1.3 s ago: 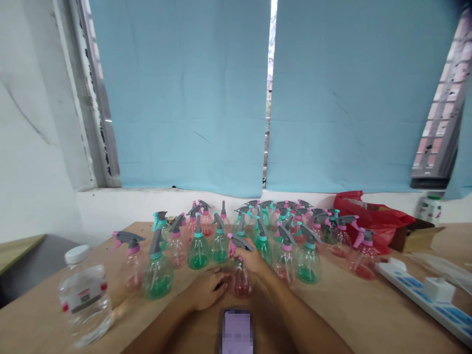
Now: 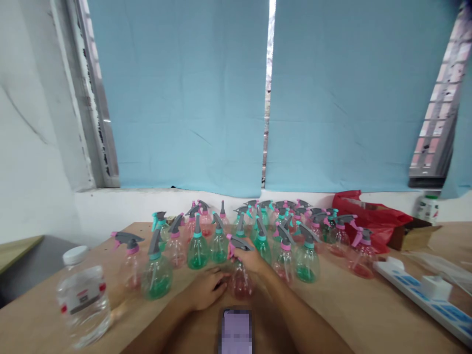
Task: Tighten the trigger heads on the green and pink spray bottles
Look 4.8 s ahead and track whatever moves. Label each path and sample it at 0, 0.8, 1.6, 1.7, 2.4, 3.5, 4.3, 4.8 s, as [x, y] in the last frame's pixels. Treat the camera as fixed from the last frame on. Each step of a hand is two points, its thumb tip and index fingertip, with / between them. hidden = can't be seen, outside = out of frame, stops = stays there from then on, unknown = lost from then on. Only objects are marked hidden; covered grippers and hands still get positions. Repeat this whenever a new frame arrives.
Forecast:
pink spray bottle: [240, 271] [241, 264] [323, 206] [325, 209] [323, 246] [322, 246] stops
green spray bottle: [307, 258] [307, 258] [307, 258] [307, 258] [307, 258] [307, 258] [305, 256] [313, 229]
right hand: [234, 253]/[229, 254] [231, 241]/[235, 243] [344, 189]/[346, 181] [343, 191]/[345, 183] [316, 223]/[315, 218] [319, 216]/[322, 214] [303, 233]/[308, 236] [319, 205]/[320, 206]

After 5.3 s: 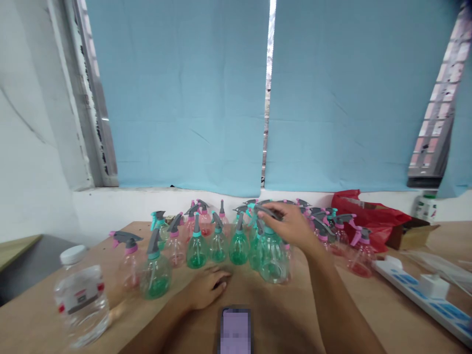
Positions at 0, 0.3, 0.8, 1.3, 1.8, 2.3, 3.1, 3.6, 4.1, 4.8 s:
green spray bottle: [271, 251] [239, 267] [239, 269] [241, 266] [244, 264] [244, 265] stops
right hand: [262, 214]/[259, 215] [241, 240]/[243, 243] [225, 248]/[231, 249] [234, 251]/[224, 246] [240, 246]/[235, 243] [240, 245]/[232, 245] [238, 246]/[231, 246] [238, 247]/[229, 245] [238, 248]/[234, 248] [238, 248]/[229, 246]

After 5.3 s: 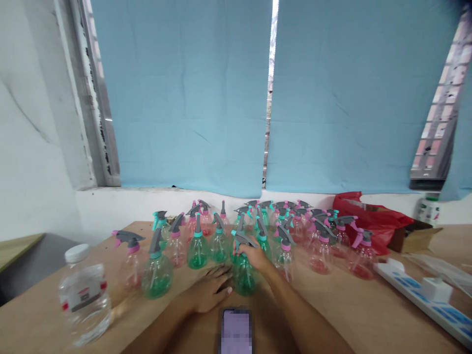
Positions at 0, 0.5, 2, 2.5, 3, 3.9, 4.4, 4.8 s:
green spray bottle: [244, 269] [243, 268] [323, 244] [312, 258] [311, 260] stops
pink spray bottle: [285, 259] [285, 259] [285, 259] [285, 259] [285, 259] [283, 259] [291, 279] [242, 261]
right hand: [240, 250]/[235, 249] [238, 250]/[228, 245] [314, 213]/[318, 210] [314, 231]/[305, 224] [306, 232]/[302, 226] [283, 234]/[277, 225] [284, 255]/[281, 250] [241, 242]/[237, 238]

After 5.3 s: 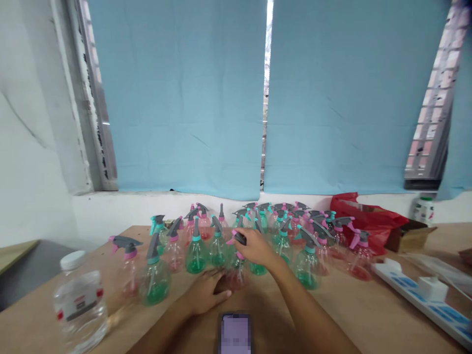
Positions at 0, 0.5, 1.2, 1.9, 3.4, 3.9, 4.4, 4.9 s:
pink spray bottle: [237, 265] [239, 271] stops
right hand: [235, 241]/[231, 241] [229, 252]/[225, 246] [230, 249]/[226, 245] [232, 251]/[226, 246] [232, 252]/[227, 247] [233, 257]/[225, 251] [235, 257]/[230, 261] [234, 246]/[231, 246]

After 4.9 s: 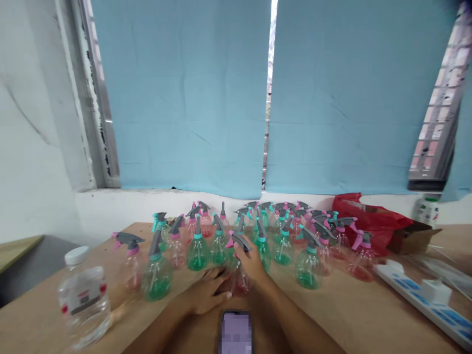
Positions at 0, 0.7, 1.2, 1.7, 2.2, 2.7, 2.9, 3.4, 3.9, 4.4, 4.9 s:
pink spray bottle: [240, 270] [243, 262] [275, 275] [280, 266] [284, 259] stops
green spray bottle: [263, 248] [263, 248] [263, 248] [263, 248] [263, 248] [260, 251] [260, 253] [253, 266] [239, 268] stops
right hand: [235, 245]/[232, 245] [235, 235]/[234, 242] [276, 241]/[282, 248] unknown

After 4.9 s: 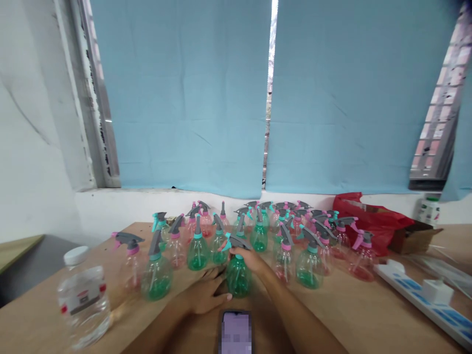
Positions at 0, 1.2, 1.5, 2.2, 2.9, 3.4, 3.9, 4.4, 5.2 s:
green spray bottle: [238, 270] [239, 273] [240, 274] [239, 274] [240, 274] [240, 274] [240, 273] [255, 262] [260, 249]
right hand: [231, 251]/[224, 250] [235, 256]/[226, 252] [235, 256]/[223, 248] [235, 256]/[227, 254] [235, 255]/[226, 253] [235, 256]/[227, 255] [234, 244]/[231, 249] [244, 236]/[249, 237] [266, 231]/[262, 224]

